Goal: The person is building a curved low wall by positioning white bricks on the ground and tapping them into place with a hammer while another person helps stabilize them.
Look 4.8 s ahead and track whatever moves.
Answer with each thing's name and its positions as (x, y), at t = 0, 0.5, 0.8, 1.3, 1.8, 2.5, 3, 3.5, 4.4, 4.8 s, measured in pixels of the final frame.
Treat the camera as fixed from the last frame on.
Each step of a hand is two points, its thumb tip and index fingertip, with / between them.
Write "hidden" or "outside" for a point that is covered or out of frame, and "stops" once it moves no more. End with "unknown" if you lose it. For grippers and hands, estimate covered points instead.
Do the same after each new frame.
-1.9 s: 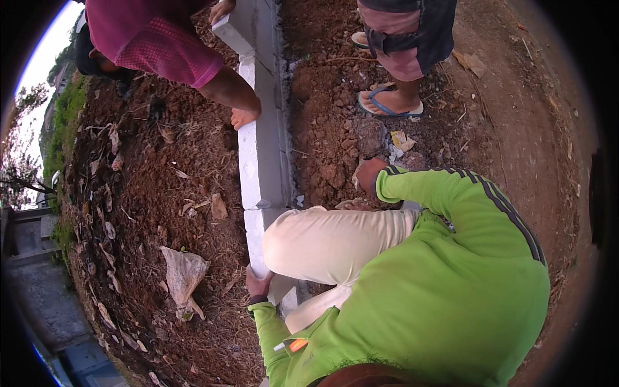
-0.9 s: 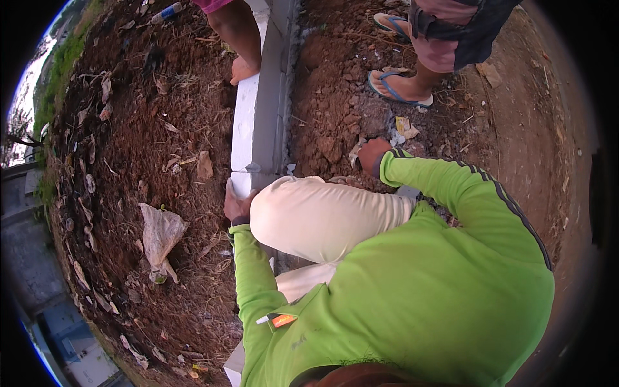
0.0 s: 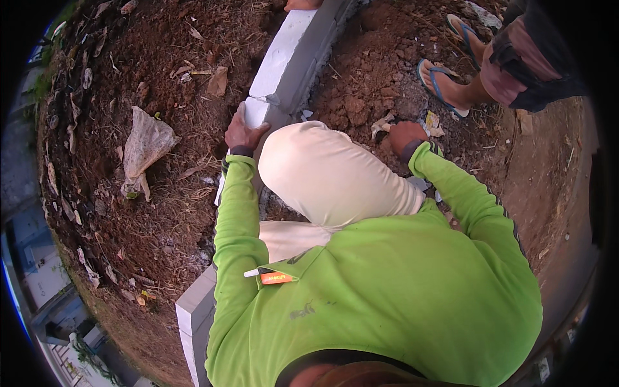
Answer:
claw hammer with wooden handle: (389, 128) (390, 130) (391, 129) (405, 115) (307, 136) (307, 146) (318, 146) (329, 135) (322, 110) (319, 114)
left hand: (267, 126)/(242, 103) (266, 128)/(243, 105) (268, 128)/(243, 104) (257, 168)/(233, 138) (253, 165)/(233, 135) (253, 166)/(234, 134) (253, 167)/(233, 137) (253, 165)/(232, 138) stops
right hand: (397, 136)/(398, 137) (400, 140)/(402, 141) (404, 138)/(406, 139) (404, 124)/(406, 112) (316, 130)/(316, 117) (309, 137)/(306, 124) (327, 144)/(329, 129) (374, 152)/(372, 140) (333, 106)/(337, 93) (333, 117)/(344, 115)

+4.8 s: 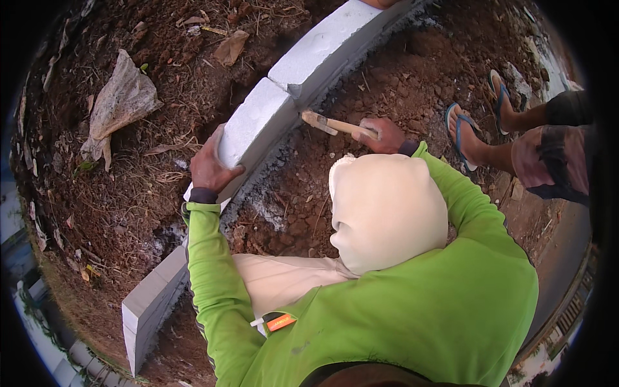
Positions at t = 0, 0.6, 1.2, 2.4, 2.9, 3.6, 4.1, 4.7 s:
claw hammer with wooden handle: (339, 125) (331, 112) (409, 101) (413, 145) (422, 125) (427, 126) stops
left hand: (240, 165)/(223, 124) (245, 165)/(226, 123) (314, 82)/(286, 36) (318, 79)/(296, 49) (317, 75)/(293, 43) (322, 75)/(297, 43) (313, 80)/(291, 43) (313, 79)/(292, 41)
right hand: (355, 135)/(365, 134) (346, 131)/(355, 137) (401, 109)/(399, 116) (407, 161)/(412, 165) (425, 131)/(441, 126) (443, 128)/(446, 127) (438, 140)/(444, 135) (439, 141)/(446, 139)

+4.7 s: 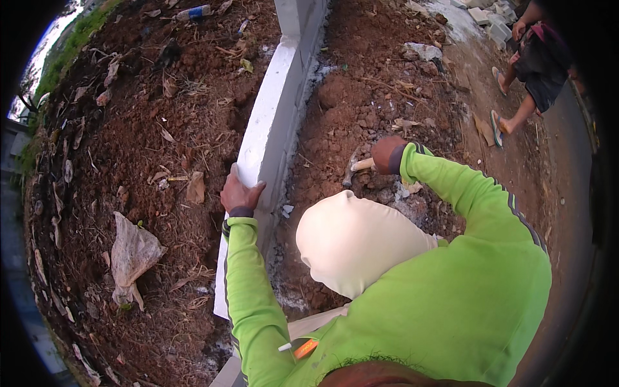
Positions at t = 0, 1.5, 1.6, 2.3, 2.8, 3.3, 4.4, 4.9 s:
claw hammer with wooden handle: (365, 164) (354, 165) (357, 165) (361, 162) (351, 162) (351, 167) (357, 162) (356, 160)
left hand: (262, 185)/(233, 164) (229, 291)/(213, 292) (230, 290)/(214, 292) (218, 284)/(216, 294) (212, 288)/(220, 294) (215, 286)/(212, 293) (212, 291)/(219, 293) (216, 291)/(220, 292)
right hand: (379, 167)/(385, 160) (362, 171)/(371, 154) (367, 169)/(373, 153) (379, 163)/(380, 154) (352, 152)/(352, 142) (354, 158)/(352, 149) (368, 154)/(365, 145) (369, 154)/(367, 143)

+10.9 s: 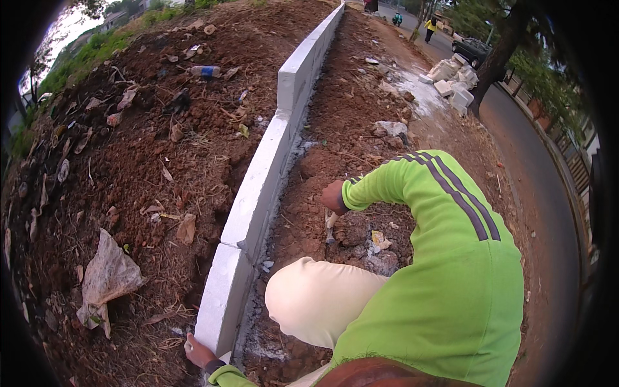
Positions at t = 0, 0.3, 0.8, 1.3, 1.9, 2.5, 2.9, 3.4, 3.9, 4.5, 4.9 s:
right hand: (339, 213)/(336, 204) (339, 213)/(335, 204) (339, 212)/(335, 203) (340, 214)/(335, 202) (340, 213)/(334, 203) (340, 212)/(335, 202) (338, 214)/(336, 203) (338, 212)/(336, 203) (339, 207)/(333, 198) (337, 197)/(339, 188) (339, 195)/(338, 188)

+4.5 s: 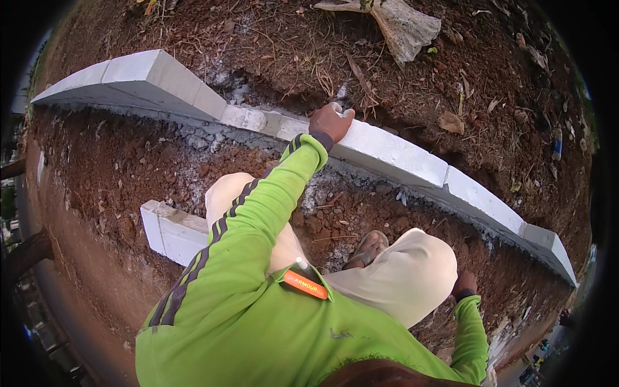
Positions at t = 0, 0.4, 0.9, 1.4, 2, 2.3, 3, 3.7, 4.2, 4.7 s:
left hand: (353, 112)/(339, 113) (355, 111)/(341, 111) (354, 111)/(339, 112) (353, 112)/(339, 113) (344, 108)/(333, 110) (340, 104)/(329, 106) stops
right hand: (454, 277)/(459, 279) (455, 279)/(459, 278) (455, 279)/(458, 279) (447, 281)/(455, 278) (443, 285)/(451, 286) stops

